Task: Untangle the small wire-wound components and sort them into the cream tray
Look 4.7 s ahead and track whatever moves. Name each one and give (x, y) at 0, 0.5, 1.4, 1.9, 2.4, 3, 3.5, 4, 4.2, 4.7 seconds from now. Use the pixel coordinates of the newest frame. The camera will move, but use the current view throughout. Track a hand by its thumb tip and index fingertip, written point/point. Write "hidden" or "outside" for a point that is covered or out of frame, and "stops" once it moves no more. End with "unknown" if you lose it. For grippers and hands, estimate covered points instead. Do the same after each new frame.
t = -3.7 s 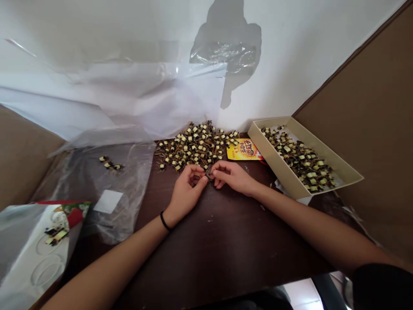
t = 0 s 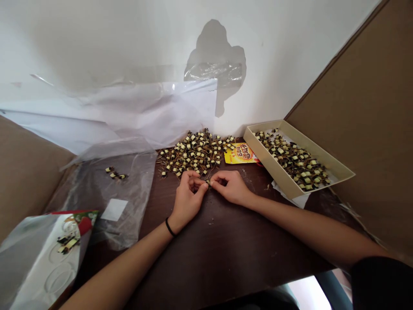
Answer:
left hand: (207, 184)/(199, 177) (207, 185)/(199, 179) (209, 181)/(200, 166) (203, 180)/(208, 168) (207, 185)/(208, 169) (207, 185)/(208, 174) (209, 182)/(208, 172) (209, 182)/(210, 172) stops
right hand: (211, 182)/(210, 186) (212, 183)/(212, 187) (206, 187)/(207, 181) (210, 183)/(207, 175) (209, 187)/(207, 178) (210, 185)/(208, 179) (210, 181)/(206, 178) (210, 181)/(209, 178) (210, 182)/(209, 179) (208, 184)/(212, 182)

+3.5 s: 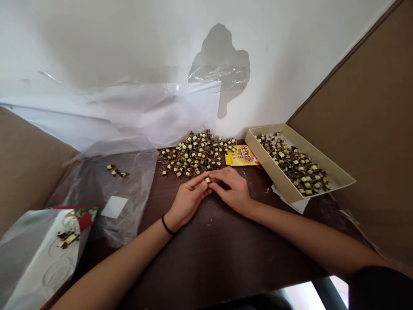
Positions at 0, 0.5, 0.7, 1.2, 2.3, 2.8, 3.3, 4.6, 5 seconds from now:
right hand: (210, 182)/(206, 179) (210, 182)/(209, 179) (210, 183)/(209, 180) (208, 185)/(212, 183) (210, 180)/(210, 182) (210, 179)/(210, 182) (210, 180)/(211, 184) (210, 185)/(211, 191) (210, 185)/(213, 192)

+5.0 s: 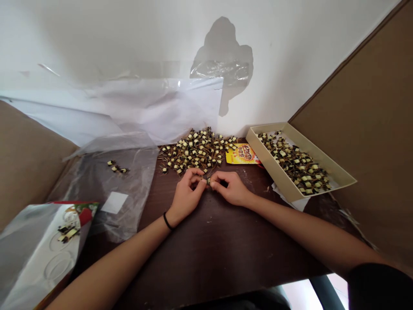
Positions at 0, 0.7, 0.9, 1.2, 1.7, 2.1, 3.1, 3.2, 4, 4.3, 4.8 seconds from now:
right hand: (211, 183)/(213, 189) (209, 184)/(210, 189) (208, 183)/(209, 190) (208, 184)/(210, 188) (210, 179)/(210, 178) (209, 182)/(212, 179) (209, 184)/(209, 184) (210, 182)/(209, 185) (209, 180)/(210, 184) (210, 177)/(212, 180) (211, 179)/(213, 182)

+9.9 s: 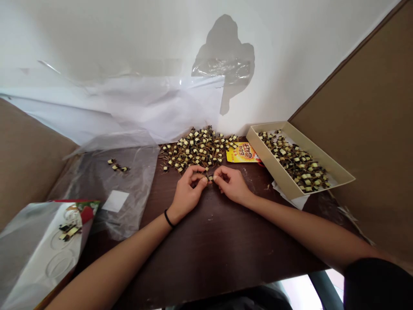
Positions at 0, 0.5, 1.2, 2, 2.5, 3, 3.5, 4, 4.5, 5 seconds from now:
right hand: (213, 177)/(216, 181) (208, 187)/(209, 179) (210, 182)/(206, 175) (213, 180)/(211, 176) (213, 180)/(212, 177) (213, 179)/(209, 177) (214, 179)/(208, 177) (213, 179)/(209, 179) (211, 181)/(213, 166) (215, 172)/(208, 172)

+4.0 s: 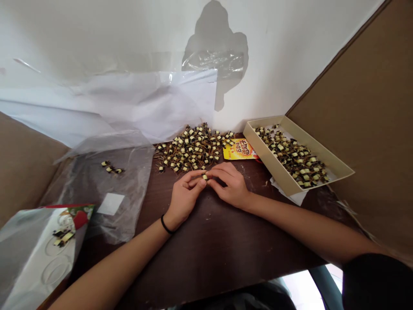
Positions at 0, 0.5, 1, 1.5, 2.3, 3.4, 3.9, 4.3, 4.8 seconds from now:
left hand: (208, 180)/(205, 173) (207, 179)/(207, 172) (202, 177)/(201, 162) (207, 180)/(206, 165) (209, 181)/(203, 168) stops
right hand: (209, 178)/(205, 178) (207, 181)/(208, 165) (211, 171)/(205, 171) (207, 178)/(211, 181) stops

